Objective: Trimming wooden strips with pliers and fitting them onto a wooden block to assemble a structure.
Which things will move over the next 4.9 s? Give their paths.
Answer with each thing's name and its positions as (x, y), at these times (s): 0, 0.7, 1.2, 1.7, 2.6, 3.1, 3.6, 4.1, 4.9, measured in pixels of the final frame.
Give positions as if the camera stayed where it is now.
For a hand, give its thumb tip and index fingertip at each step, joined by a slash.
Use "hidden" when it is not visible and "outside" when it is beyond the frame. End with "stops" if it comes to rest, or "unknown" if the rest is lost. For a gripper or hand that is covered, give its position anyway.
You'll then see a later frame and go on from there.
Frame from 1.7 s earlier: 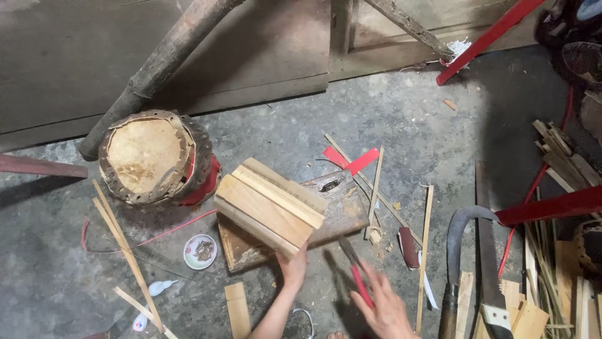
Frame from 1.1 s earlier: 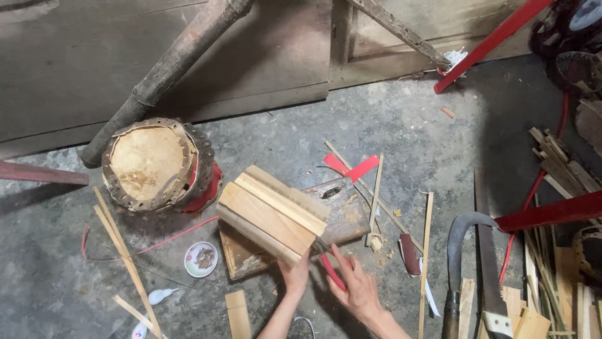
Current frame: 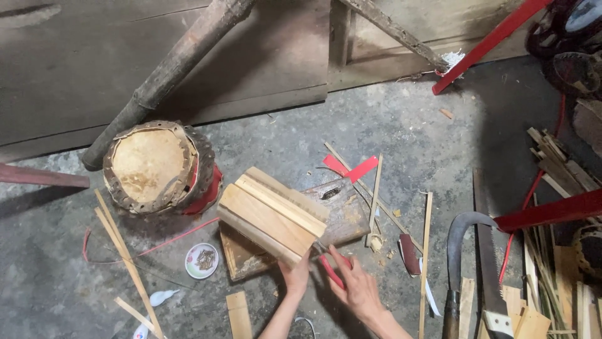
red-handled pliers: (330, 265) (332, 263) (334, 261) (335, 259) (362, 257) (351, 230) (332, 207) stops
left hand: (285, 251)/(296, 237) (289, 253)/(298, 240) (302, 250)/(300, 240) (301, 252)/(302, 240) (306, 251)/(301, 245) (293, 252)/(300, 238) (307, 247)/(298, 243) (312, 248)/(307, 246) (303, 257)/(307, 257)
right hand: (327, 280)/(332, 250) (328, 280)/(333, 250) (331, 279)/(337, 249) (329, 278)/(336, 249) (355, 279)/(369, 253) (349, 254)/(355, 233) (320, 232)/(328, 210) (321, 229)/(329, 210) (318, 226)/(331, 209)

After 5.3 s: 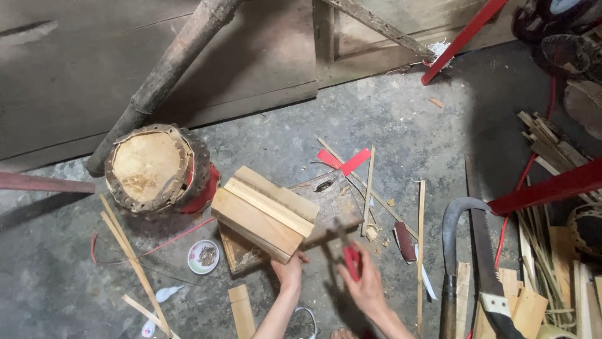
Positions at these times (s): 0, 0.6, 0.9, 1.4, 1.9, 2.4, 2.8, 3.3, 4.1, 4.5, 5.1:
red-handled pliers: (349, 251) (322, 257) (324, 257) (326, 252) (339, 251) (373, 286) (373, 286) (373, 286) (373, 286) hidden hidden
right hand: (338, 265)/(350, 240) (318, 266)/(320, 240) (320, 265)/(323, 240) (324, 263)/(324, 239) (338, 264)/(342, 242) (337, 288)/(339, 282) (331, 284)/(333, 282) (330, 279)/(331, 279) (315, 236)/(308, 230) stops

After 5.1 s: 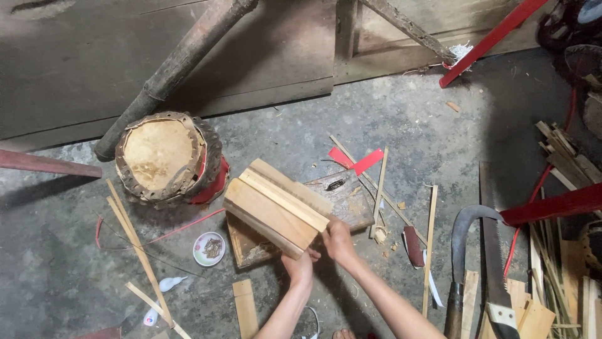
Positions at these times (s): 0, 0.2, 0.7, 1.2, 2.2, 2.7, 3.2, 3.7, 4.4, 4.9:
left hand: (303, 249)/(308, 243) (303, 248)/(308, 243) (304, 249)/(310, 248) (303, 250)/(310, 249) (317, 258)/(315, 253) (313, 242)/(309, 231) (296, 244)/(289, 234) (306, 232)/(296, 224) (316, 238)/(327, 243) (313, 239)/(326, 249)
right hand: (323, 230)/(315, 225) (325, 231)/(324, 239) (325, 233)/(316, 230) (323, 236)/(319, 235) (325, 239)/(324, 246) (314, 239)/(320, 245) (316, 239)/(321, 245) (314, 236)/(318, 240) (365, 288)/(379, 268) (366, 297)/(376, 277)

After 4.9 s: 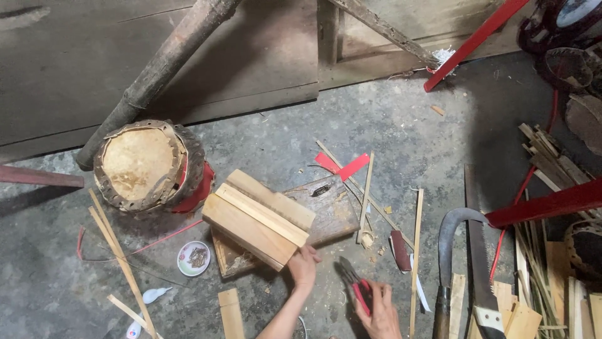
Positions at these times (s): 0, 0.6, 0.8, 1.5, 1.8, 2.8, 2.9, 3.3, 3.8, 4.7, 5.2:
red-handled pliers: (358, 287) (321, 259) (321, 257) (320, 257) (320, 257) (320, 257) (320, 258) (320, 257) (319, 254) (320, 252) (321, 258)
left hand: (302, 244)/(315, 254) (301, 245)/(301, 244) (302, 245)/(300, 244) (304, 249)/(305, 251) (302, 246)/(300, 242) (305, 250)/(306, 250) (307, 251)/(307, 250) (301, 244)/(297, 237) (301, 243)/(296, 237) (299, 243)/(292, 236) (301, 248)/(298, 239)
right hand: (355, 301)/(365, 281) (319, 271)/(321, 243) (319, 270)/(321, 243) (317, 268)/(319, 242) (317, 267)/(320, 241) (316, 270)/(320, 244) (316, 270)/(320, 244) (318, 267)/(321, 241) (316, 266)/(317, 239) (318, 263)/(320, 237) (317, 268)/(321, 242)

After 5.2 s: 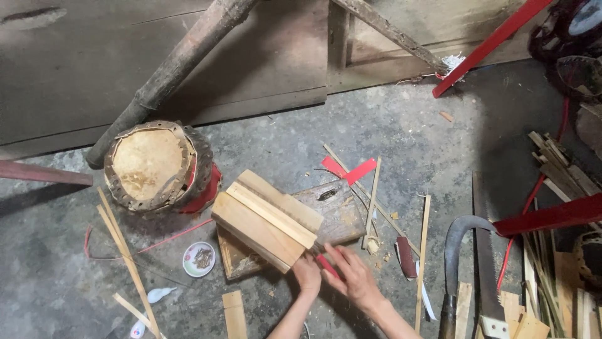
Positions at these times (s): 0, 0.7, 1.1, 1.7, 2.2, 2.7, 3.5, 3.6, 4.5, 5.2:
left hand: (306, 252)/(303, 243) (306, 247)/(297, 239) (308, 248)/(317, 253) (307, 245)/(313, 250) (309, 249)/(312, 251) (308, 271)/(303, 265) (302, 248)/(300, 244) (301, 249)/(300, 244) (300, 247)/(293, 244) (301, 248)/(299, 246)

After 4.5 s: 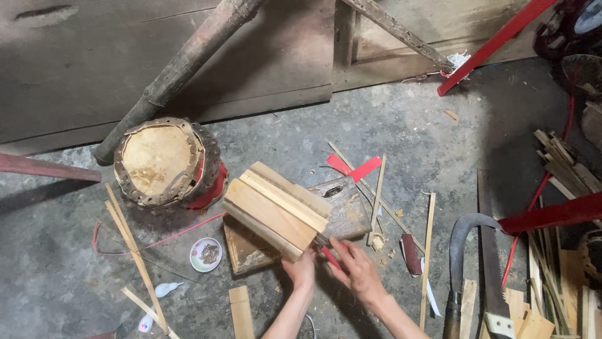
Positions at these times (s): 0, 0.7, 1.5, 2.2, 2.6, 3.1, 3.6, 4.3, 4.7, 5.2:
red-handled pliers: (330, 253) (332, 254) (337, 251) (355, 238) (372, 280) (379, 286) stops
right hand: (328, 267)/(332, 241) (329, 266)/(334, 239) (333, 264)/(339, 236) (351, 252)/(359, 228) (365, 289)/(374, 267) (320, 232)/(312, 230) (321, 236)/(317, 232) (317, 238)/(320, 236) (321, 233)/(322, 233) (328, 242)/(321, 239)

